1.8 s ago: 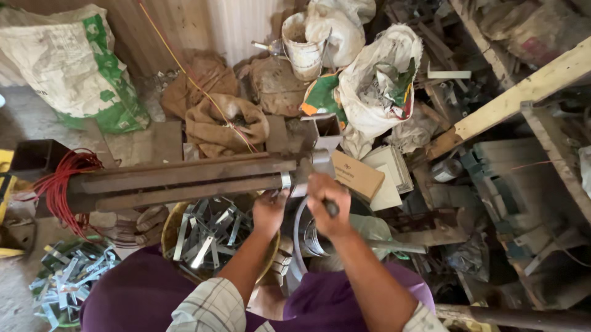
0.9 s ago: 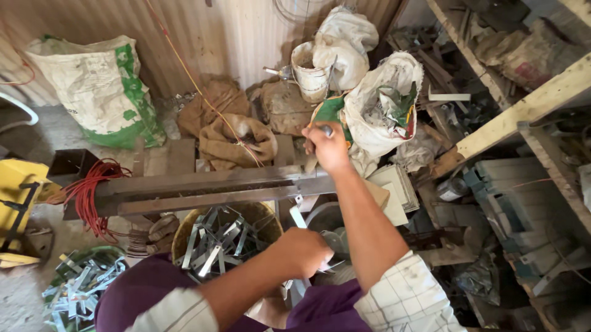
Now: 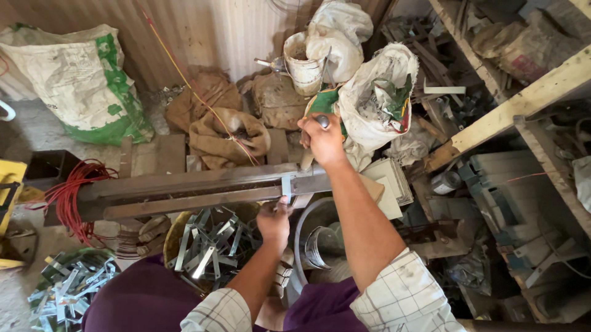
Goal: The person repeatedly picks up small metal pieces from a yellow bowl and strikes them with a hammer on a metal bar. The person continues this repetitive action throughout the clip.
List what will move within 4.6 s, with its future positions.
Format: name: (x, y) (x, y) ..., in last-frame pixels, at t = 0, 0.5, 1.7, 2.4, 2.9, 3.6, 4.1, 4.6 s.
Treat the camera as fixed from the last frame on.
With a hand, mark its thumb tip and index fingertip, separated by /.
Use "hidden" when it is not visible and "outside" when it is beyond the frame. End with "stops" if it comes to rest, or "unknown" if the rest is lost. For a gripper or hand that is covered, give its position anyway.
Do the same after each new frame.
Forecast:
metal bender lever handle: (321, 124) (331, 180) (331, 119) (326, 115) (322, 115) stops
small galvanized metal strip: hidden hidden hidden hidden (275, 238) (286, 190) stops
left hand: (285, 197)/(284, 203) (285, 198)/(280, 202) (91, 293)/(79, 293) (258, 251)/(257, 248) (266, 251)/(264, 248) (291, 200)/(295, 204) (292, 209)/(297, 202) (293, 209)/(295, 206)
right hand: (305, 120)/(303, 130) (313, 174)/(316, 181) (310, 109)/(319, 122) (308, 109)/(308, 118) (304, 110)/(304, 120) stops

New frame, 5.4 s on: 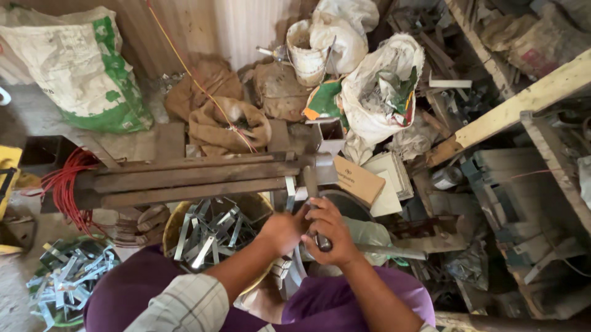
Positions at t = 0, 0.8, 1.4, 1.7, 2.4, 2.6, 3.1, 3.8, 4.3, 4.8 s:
metal bender lever handle: (319, 231) (327, 111) (326, 131) (321, 228) (332, 113) (334, 114) (340, 124) (333, 124) (328, 123) (330, 121)
small galvanized metal strip: (290, 192) (290, 194) (289, 181) (292, 186) (224, 212) hidden hidden hidden hidden hidden
left hand: (306, 227)/(304, 212) (288, 212)/(291, 213) (289, 198)/(293, 198) (292, 199)/(291, 199) (223, 231)/(223, 224) (100, 299)/(86, 301) (266, 244)/(255, 240) (273, 259)/(271, 258) (292, 209)/(296, 205) (294, 199)/(298, 198)
right hand: (305, 237)/(313, 234) (306, 107)/(309, 122) (308, 125)/(311, 134) (304, 228)/(316, 230) (310, 106)/(314, 120) (312, 107)/(318, 122) (320, 115)/(320, 125) (312, 115)/(316, 131) stops

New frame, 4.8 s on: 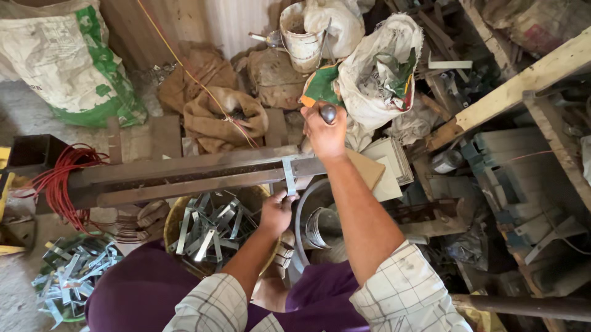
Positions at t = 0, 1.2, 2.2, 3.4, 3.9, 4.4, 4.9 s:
metal bender lever handle: (327, 115) (327, 131) (321, 107) (338, 172) (330, 106) (334, 109) (336, 120)
small galvanized metal strip: (289, 177) (292, 182) (287, 180) (299, 202) hidden hidden hidden
left hand: (292, 195)/(297, 194) (314, 227)/(313, 223) (286, 201)/(291, 199) (300, 206)/(297, 205) (88, 308)/(79, 304) (259, 255)/(252, 246) (260, 250)/(262, 240)
right hand: (307, 107)/(311, 123) (305, 127)/(311, 135) (299, 105)/(299, 112) (315, 157)/(315, 161) (309, 103)/(311, 111) (316, 106)/(317, 111) (318, 114)/(317, 124)

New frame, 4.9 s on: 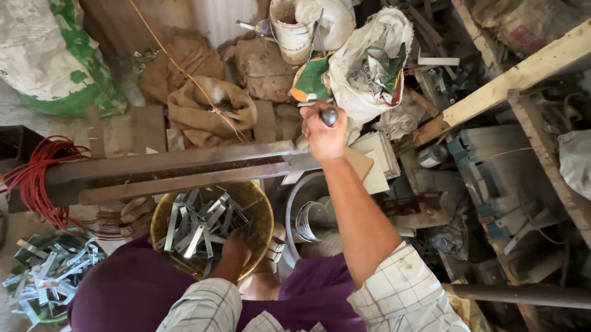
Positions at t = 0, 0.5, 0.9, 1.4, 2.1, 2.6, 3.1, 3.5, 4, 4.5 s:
metal bender lever handle: (328, 118) (322, 118) (319, 118) (315, 104) (316, 109) (313, 229) (320, 148) (311, 100) (309, 99) (312, 213)
small galvanized metal strip: hidden (273, 213) (281, 175) (273, 175) (277, 175) (280, 187) (284, 180) (318, 230) (274, 171) (274, 176)
left hand: (250, 248)/(252, 238) (270, 238)/(273, 230) (278, 190)/(283, 191) (281, 192)/(286, 189) (285, 193)/(289, 189) (283, 218)/(281, 212) (298, 215)/(296, 211) (303, 236)/(301, 234) (277, 187)/(281, 186) (276, 189)/(277, 191)
right hand: (309, 111)/(308, 121) (300, 111)/(306, 125) (299, 108)/(306, 125) (292, 95)/(300, 111) (293, 103)/(300, 117) (296, 224)/(306, 228) (299, 144)/(309, 140) (290, 99)/(297, 107) (287, 99)/(293, 108) (292, 207)/(301, 211)

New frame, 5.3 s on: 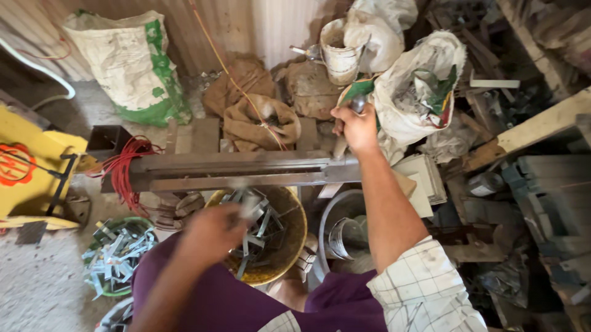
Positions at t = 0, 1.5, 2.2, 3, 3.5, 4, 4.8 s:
metal bender lever handle: (356, 106) (360, 104) (359, 105) (358, 106) (357, 104) (358, 108) (354, 214)
small galvanized metal strip: hidden (318, 226) (329, 232) (323, 190) (318, 184) (316, 179) (315, 188)
left hand: (242, 227)/(240, 221) (305, 238)/(304, 235) (314, 217)/(316, 230) (326, 217)/(325, 212) (318, 206)/(322, 203) (316, 198)/(320, 195) (317, 217)/(315, 211)
right hand: (335, 109)/(341, 114) (337, 105)/(343, 111) (336, 106)/(342, 112) (336, 107)/(341, 112) (335, 106)/(341, 111) (335, 108)/(341, 115) (333, 205)/(342, 210)

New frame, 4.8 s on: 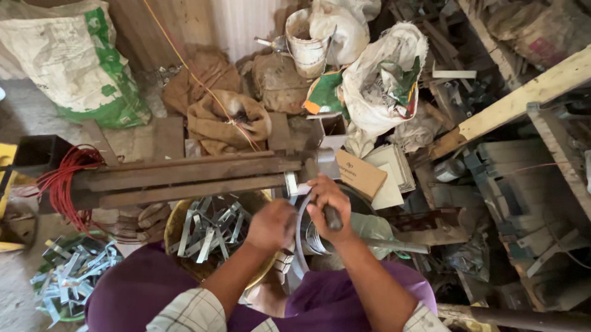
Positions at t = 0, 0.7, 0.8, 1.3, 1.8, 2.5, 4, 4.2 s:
metal bender lever handle: (330, 212) (330, 113) (327, 101) (326, 97) (323, 99) (320, 227) (339, 103) (335, 102)
small galvanized metal strip: (291, 186) (292, 189) (341, 229) (295, 176) (288, 174) (290, 184) hidden hidden
left hand: (294, 216)/(292, 210) (323, 224)/(321, 224) (328, 224)/(325, 223) (294, 200)/(298, 199) (288, 192)/(293, 191) (291, 201)/(287, 200) (212, 234)/(212, 232) (228, 240)/(226, 230)
right hand: (309, 204)/(318, 208) (308, 116)/(315, 118) (306, 107)/(310, 112) (305, 103)/(308, 108) (302, 104)/(306, 111) (302, 224)/(315, 224) (316, 99)/(321, 112) (316, 101)/(317, 112)

